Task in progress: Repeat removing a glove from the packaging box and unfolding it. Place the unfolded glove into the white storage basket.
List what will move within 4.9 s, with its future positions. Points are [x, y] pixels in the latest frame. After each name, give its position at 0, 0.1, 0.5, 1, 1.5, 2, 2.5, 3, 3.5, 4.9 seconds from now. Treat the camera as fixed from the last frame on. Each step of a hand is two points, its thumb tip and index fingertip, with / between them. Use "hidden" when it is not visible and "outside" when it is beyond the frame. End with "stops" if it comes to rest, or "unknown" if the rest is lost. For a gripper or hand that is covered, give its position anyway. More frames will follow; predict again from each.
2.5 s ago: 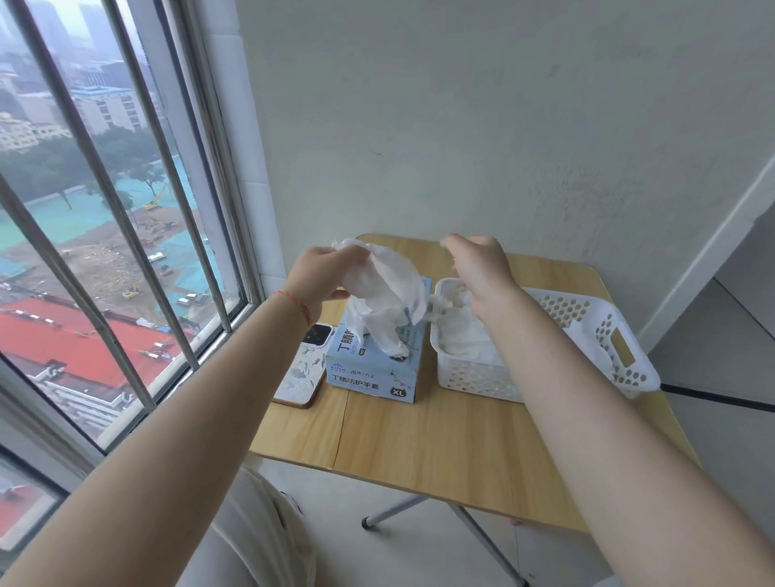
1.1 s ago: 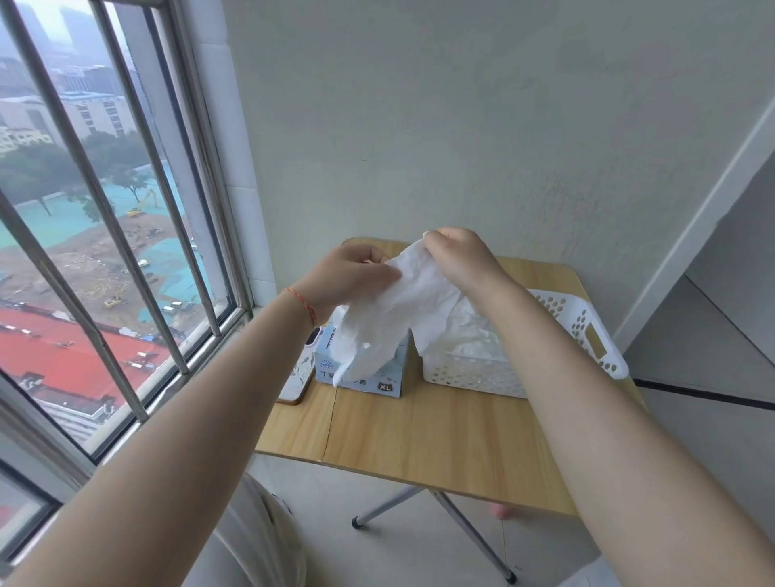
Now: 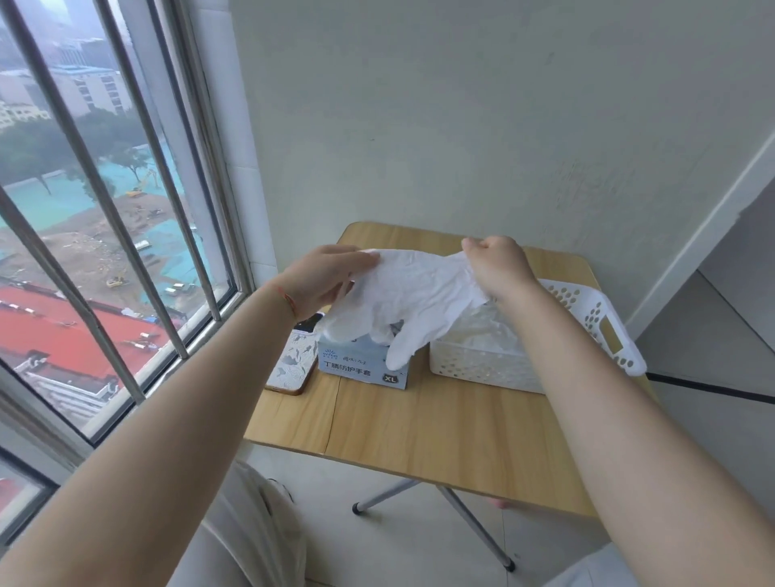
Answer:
white disposable glove: [406, 297] [434, 296] [535, 305] [572, 328] [540, 320] stops
white disposable glove: hidden hidden [477, 299] [477, 299] [477, 299] [370, 301] [352, 250] [379, 282] [393, 309] [472, 301]
left hand: [380, 261]/[371, 273] [399, 261]/[389, 277] [479, 277]/[468, 279] [532, 311]/[518, 296] [473, 271]/[467, 268] [338, 287]/[339, 287] [352, 220]/[353, 221] [354, 244]/[352, 242] [387, 261]/[393, 270] [443, 262]/[436, 275]
right hand: [470, 237]/[485, 259] [488, 247]/[502, 271] [569, 278]/[573, 288] [583, 318]/[579, 281] [553, 288]/[552, 275] [378, 313]/[382, 314] [375, 283]/[396, 298] [412, 229]/[396, 273] [400, 239]/[399, 246] [533, 291]/[542, 292]

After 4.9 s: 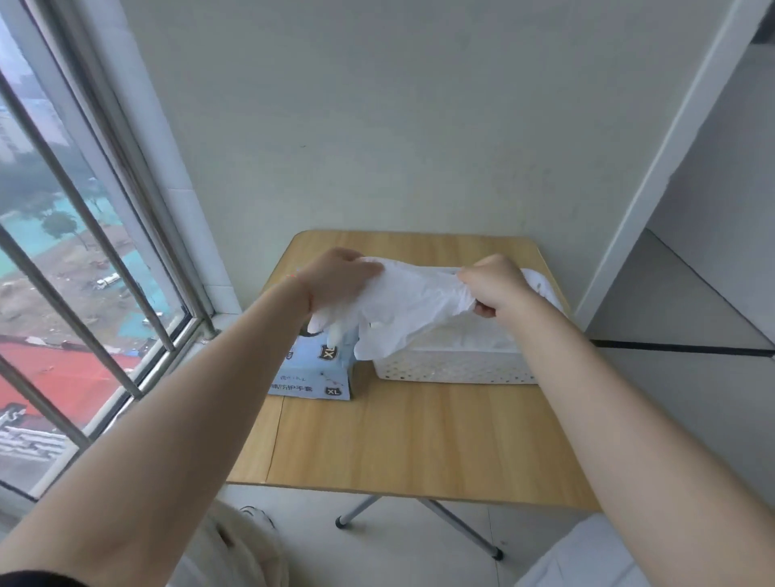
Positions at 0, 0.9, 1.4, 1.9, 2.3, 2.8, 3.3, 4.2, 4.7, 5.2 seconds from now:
white disposable glove: [397, 303] [480, 320] [465, 320] stops
white disposable glove: hidden hidden hidden hidden [297, 298] [298, 295] [307, 298] [317, 302] [315, 290] [310, 282]
left hand: [374, 264]/[369, 279] [474, 333]/[460, 297] [317, 300]/[303, 285] [333, 330]/[299, 285] [335, 333]/[295, 282] [319, 302]/[302, 292] [310, 274]/[313, 284] [350, 355]/[300, 269] [332, 318]/[303, 275] [296, 228]/[292, 244]
right hand: [469, 282]/[475, 283] [517, 290]/[510, 272] [335, 289]/[332, 293] [329, 288]/[325, 285] [317, 262]/[314, 268] [316, 266]/[315, 271] [309, 299]/[321, 309] [337, 276]/[329, 276] [351, 246]/[343, 245] [337, 244]/[333, 239]

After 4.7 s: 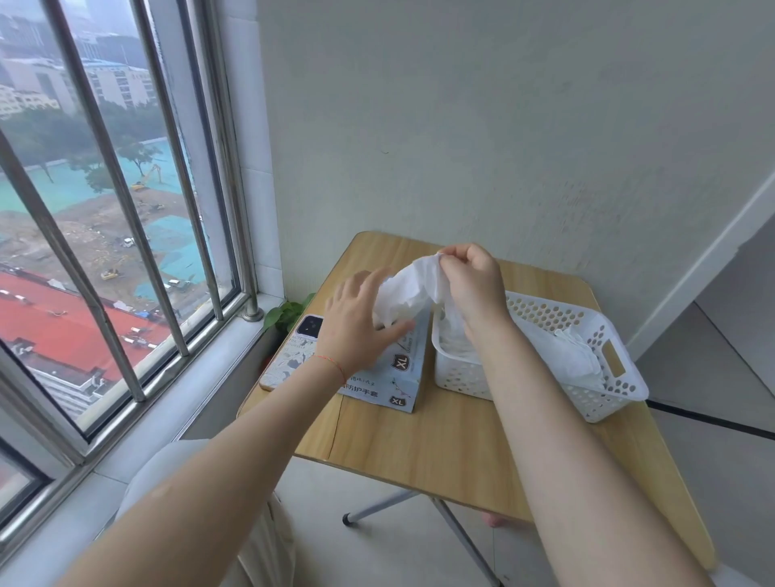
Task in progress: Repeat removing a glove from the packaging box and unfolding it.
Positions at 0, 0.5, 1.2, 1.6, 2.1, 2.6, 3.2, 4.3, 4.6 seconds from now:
white disposable glove: [412, 290] [414, 283] [447, 286] [449, 316] [521, 311] [565, 343] stops
left hand: [411, 320]/[388, 274] [405, 231]/[397, 244] [419, 253]/[421, 267] [434, 283]/[435, 305] [453, 278]/[461, 303] [506, 303]/[506, 285] [500, 313]/[505, 305] [533, 313]/[515, 297] [408, 280]/[414, 286]
right hand: [446, 257]/[440, 254] [438, 252]/[431, 247] [465, 237]/[469, 231] [472, 249]/[468, 262] [539, 290]/[534, 289] [590, 317]/[585, 318] [605, 342]/[590, 325] [583, 324]/[585, 310] [445, 288]/[449, 298]

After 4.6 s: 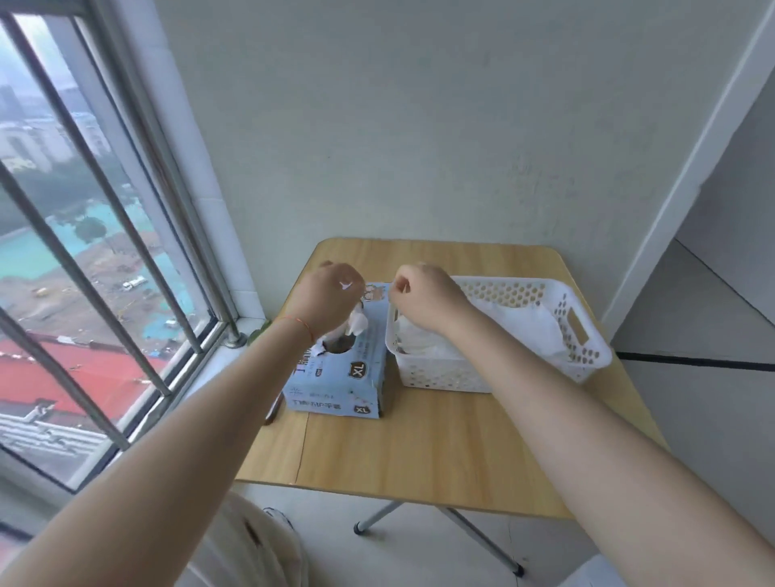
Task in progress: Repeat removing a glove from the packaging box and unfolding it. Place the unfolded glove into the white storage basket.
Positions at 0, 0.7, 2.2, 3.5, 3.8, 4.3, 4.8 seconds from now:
white disposable glove: [345, 324] [341, 309] [342, 284] [358, 261] [369, 315] [447, 310] [516, 322]
left hand: [357, 284]/[365, 288] [348, 290]/[342, 284] [333, 285]/[323, 289] [346, 229]/[333, 245] [347, 276]/[353, 286] [418, 278]/[413, 285] [463, 325]/[480, 308]
right hand: [394, 286]/[401, 295] [346, 255]/[352, 273] [362, 234]/[365, 254] [406, 194]/[424, 213] [426, 265]/[428, 266] [507, 300]/[498, 294] [544, 290]/[536, 287]

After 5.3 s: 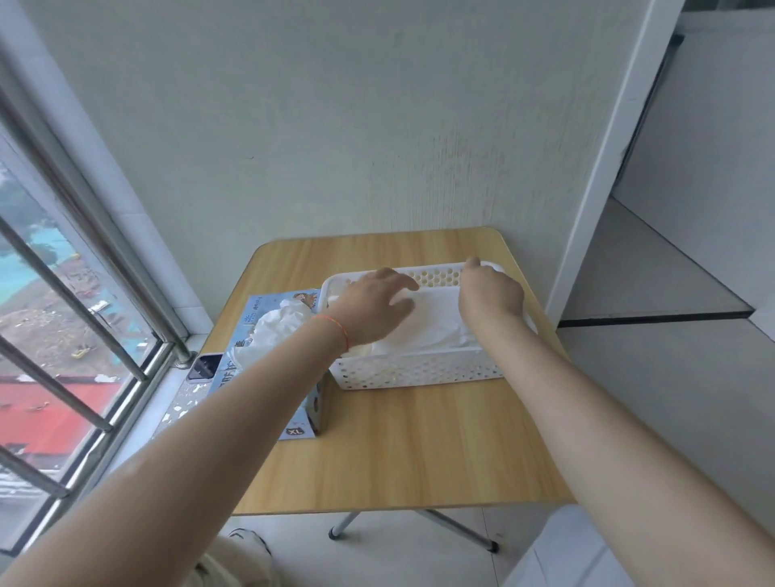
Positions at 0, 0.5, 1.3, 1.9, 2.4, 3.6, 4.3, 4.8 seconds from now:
white disposable glove: [426, 321] [372, 333] [372, 333] [372, 333] [372, 333] [372, 333] hidden hidden
white disposable glove: [274, 329] [274, 329] [270, 319] [255, 299] [272, 247] [353, 286] [427, 313] [401, 321]
left hand: [405, 300]/[415, 283] [355, 276]/[361, 265] [254, 320]/[242, 311] [242, 262]/[241, 281] [239, 257]/[240, 262] [304, 270]/[318, 271] [416, 300]/[415, 282] [381, 283]/[401, 273]
right hand: [488, 291]/[481, 271] [412, 267]/[415, 267] [284, 289]/[288, 292] [236, 289]/[245, 274] [275, 217]/[273, 233] [395, 249]/[391, 252] [486, 275]/[482, 270] [487, 282]/[476, 263]

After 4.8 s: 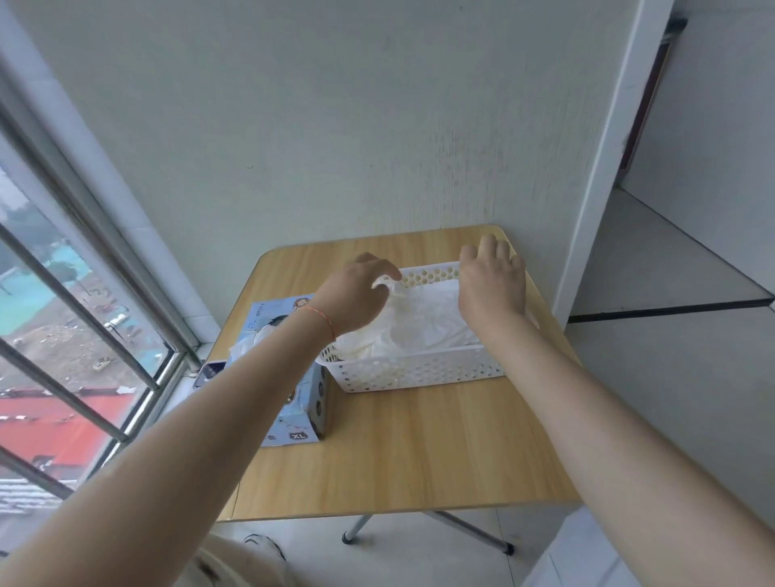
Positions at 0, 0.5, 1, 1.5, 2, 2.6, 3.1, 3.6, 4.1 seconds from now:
white disposable glove: [246, 347] [246, 347] [231, 357] [237, 278] [226, 320] [255, 329] [275, 314] [376, 280] [413, 313]
left hand: [379, 284]/[399, 274] [354, 283]/[357, 271] [224, 315]/[246, 318] [255, 311]/[259, 269] [227, 277]/[235, 294] [246, 320]/[233, 332] [245, 322]/[247, 332] [333, 265]/[328, 271] [374, 277]/[365, 282]
right hand: [487, 279]/[475, 260] [411, 277]/[413, 276] [258, 344]/[259, 342] [265, 232]/[254, 240] [238, 231]/[252, 267] [293, 246]/[300, 256] [334, 228]/[330, 245] [455, 244]/[452, 253] [484, 272]/[481, 273]

